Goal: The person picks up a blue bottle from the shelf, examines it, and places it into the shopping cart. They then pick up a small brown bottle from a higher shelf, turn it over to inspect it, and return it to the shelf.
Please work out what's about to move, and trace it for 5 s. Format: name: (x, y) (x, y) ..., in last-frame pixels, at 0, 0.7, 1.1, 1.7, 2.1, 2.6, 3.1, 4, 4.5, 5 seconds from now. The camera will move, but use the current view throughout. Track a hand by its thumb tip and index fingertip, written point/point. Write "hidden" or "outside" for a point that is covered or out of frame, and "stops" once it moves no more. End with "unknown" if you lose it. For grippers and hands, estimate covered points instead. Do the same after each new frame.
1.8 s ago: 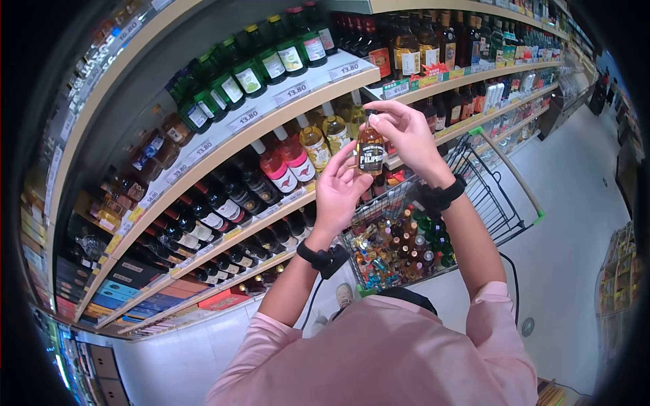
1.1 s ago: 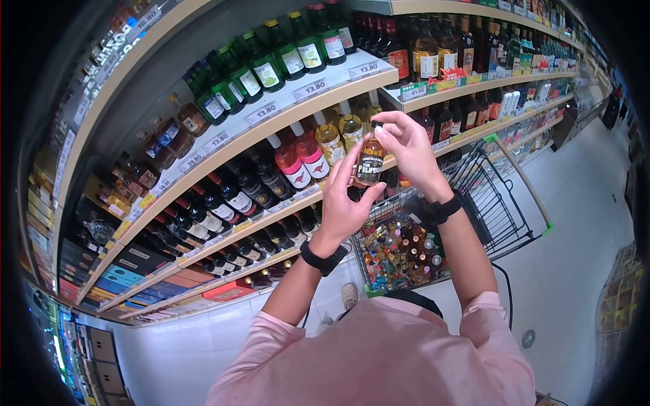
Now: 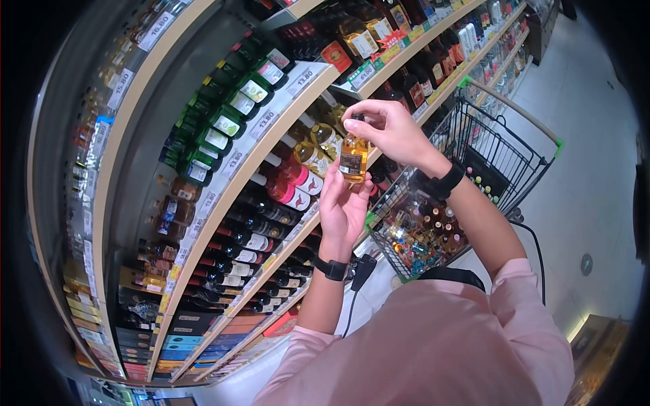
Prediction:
miniature amber liquor bottle with black label: (353, 154) (352, 157) (343, 156) (331, 155) (331, 160) (310, 163) (255, 153) (136, 26) (130, 24) (134, 39)
left hand: (329, 173)/(347, 158) (330, 174)/(356, 163) (336, 179)/(340, 164) (332, 184)/(326, 164) (318, 184)/(335, 165) (313, 181)/(310, 167) (259, 173)/(267, 158) (264, 206)/(263, 197) (255, 210)/(255, 201) (254, 210)/(257, 202)
right hand: (350, 125)/(343, 120) (351, 128)/(340, 122) (339, 128)/(325, 121) (326, 131)/(316, 122) (322, 133)/(314, 124) (297, 147)/(303, 148) (247, 134)/(253, 139) (132, 5)/outside (125, 13)/(133, 6) (134, 26)/(142, 20)

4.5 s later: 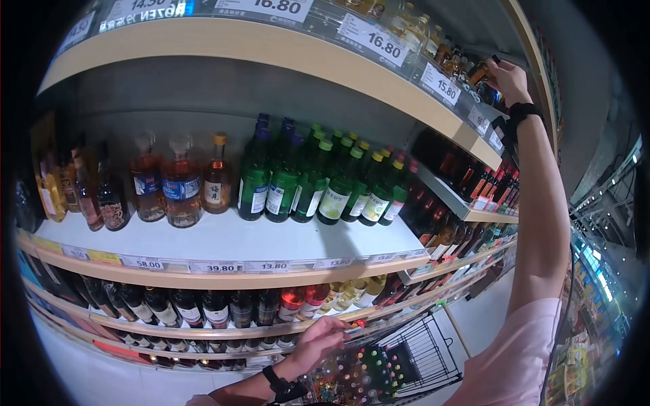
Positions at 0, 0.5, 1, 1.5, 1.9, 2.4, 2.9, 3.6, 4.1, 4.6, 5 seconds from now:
miniature amber liquor bottle with black label: (480, 72) (460, 75) (457, 74) (462, 76) hidden hidden hidden hidden hidden hidden hidden
left hand: (339, 334)/(342, 325) (325, 328)/(330, 321) (318, 325)/(326, 320) (326, 339)/(324, 336) (347, 358)/(351, 366) (366, 393)/(371, 401) (369, 398)/outside outside (294, 399)/(296, 402) (330, 387)/(326, 383) (335, 392)/(333, 389)
right hand: (487, 58)/(487, 64) (465, 66)/(468, 75) (461, 70)/(462, 76) (502, 78)/(498, 74) (477, 293)/(475, 292) (373, 401)/(373, 402) outside/(362, 405) outside outside (332, 384)/(329, 376) (321, 364)/(320, 358)

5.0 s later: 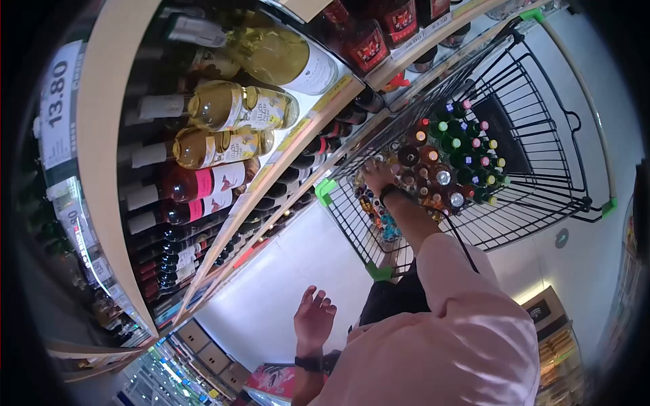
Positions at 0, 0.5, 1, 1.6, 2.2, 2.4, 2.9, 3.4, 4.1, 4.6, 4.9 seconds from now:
miniature pale yellow liquor bottle with white label: hidden (364, 169) (372, 201) (302, 332) (280, 372) (265, 387) (246, 404) (244, 403) (242, 398) outside (238, 396)
left hand: (309, 298)/(312, 288) (300, 304)/(305, 301) (268, 313)/(271, 313) (300, 354)/(281, 328) (314, 376)/(264, 370) (297, 388)/(247, 389) outside/(237, 381) (241, 401)/(246, 380) (241, 401)/(245, 384) (236, 402)/(249, 399) (235, 382)/(244, 381)
right hand: (366, 174)/(364, 164) (368, 172)/(366, 165) (367, 206)/(370, 192) (304, 343)/(299, 319) (279, 380)/(261, 358) (256, 396)/(239, 370) outside/(205, 400) outside/(196, 397) (212, 405)/(206, 390) outside/(196, 405) outside/(191, 397)

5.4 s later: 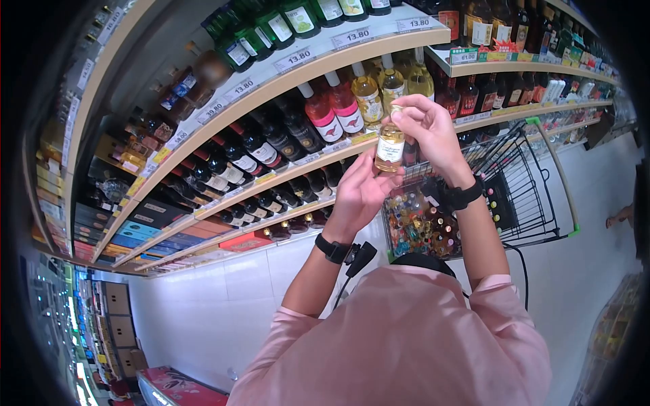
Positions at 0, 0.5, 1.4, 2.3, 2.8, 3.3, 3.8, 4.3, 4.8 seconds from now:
miniature pale yellow liquor bottle with white label: (391, 143) (385, 139) (405, 147) (447, 149) (454, 152) (459, 149) (445, 143) (415, 136) (391, 111)
left hand: (366, 156)/(388, 145) (365, 158)/(386, 148) (392, 158)/(399, 146) (428, 152)/(444, 145) (434, 155)/(449, 149) (438, 153)/(453, 148) (430, 148)/(439, 143) (400, 142)/(406, 138) (366, 140)/(376, 141)
right hand: (395, 115)/(392, 105) (394, 120)/(384, 100) (408, 138)/(402, 130) (453, 132)/(444, 130) (460, 136)/(451, 135) (467, 130)/(454, 129) (451, 124)/(444, 127) (416, 119)/(416, 123) (395, 93)/(396, 92)

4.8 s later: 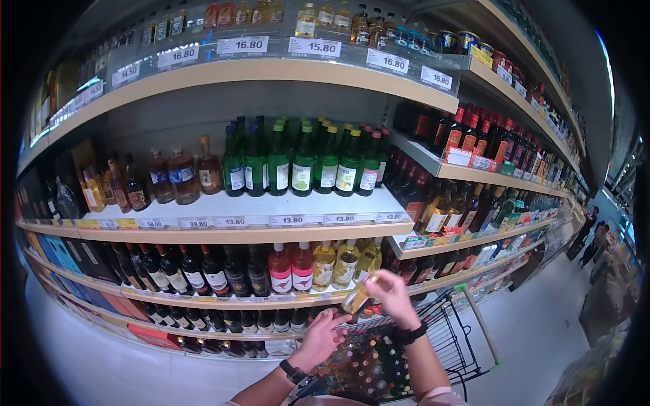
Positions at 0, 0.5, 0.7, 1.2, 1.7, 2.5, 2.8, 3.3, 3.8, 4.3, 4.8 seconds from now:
miniature pale yellow liquor bottle with white label: (359, 295) (397, 81) (395, 43) (341, 8) (329, 23) (321, 28) (325, 24) (326, 23) hidden hidden hidden
left hand: (330, 312)/(337, 313) (292, 338)/(291, 348) (282, 337)/(283, 347) (269, 336)/(273, 335) (262, 331)/(264, 331) (257, 330)/(262, 328) (251, 332)/(256, 330) (243, 341)/(251, 341) (278, 346)/(275, 366) (313, 368)/(317, 370) (316, 362)/(315, 361)
right hand: (366, 283)/(366, 281) (404, 54)/(405, 65) (392, 14)/(398, 25) outside (326, 11)/(332, 16) (318, 19)/(323, 23) (321, 20)/(328, 23) (325, 17)/(336, 23) (372, 178)/(378, 196) (370, 380)/(370, 379) (365, 390)/(366, 392)

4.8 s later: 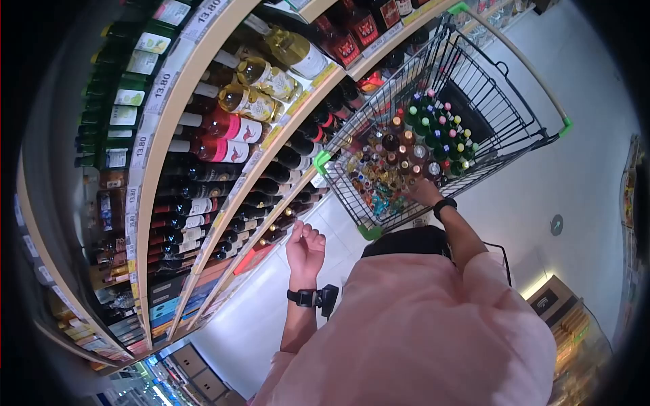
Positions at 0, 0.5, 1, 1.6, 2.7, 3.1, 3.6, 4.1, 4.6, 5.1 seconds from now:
miniature amber liquor bottle with black label: hidden hidden hidden hidden (360, 185) (370, 168) (335, 164) (311, 141) (251, 149) (221, 152)
left hand: (300, 223)/(298, 223) (289, 239)/(291, 240) (282, 285)/(279, 279) (274, 265)/(273, 263) (280, 258)/(279, 256) (283, 231)/(287, 229) (311, 169)/(334, 160) (295, 162)/(309, 147) (251, 181)/(257, 148) (260, 189)/(216, 160)
right hand: (411, 193)/(415, 194) (392, 192)/(393, 194) (363, 205)/(366, 198) (361, 197)/(364, 183) (360, 186)/(358, 188) (373, 160)/(377, 162) (339, 135)/(340, 141) (294, 119)/(296, 117) (221, 122)/(204, 108) (191, 120)/(176, 86)

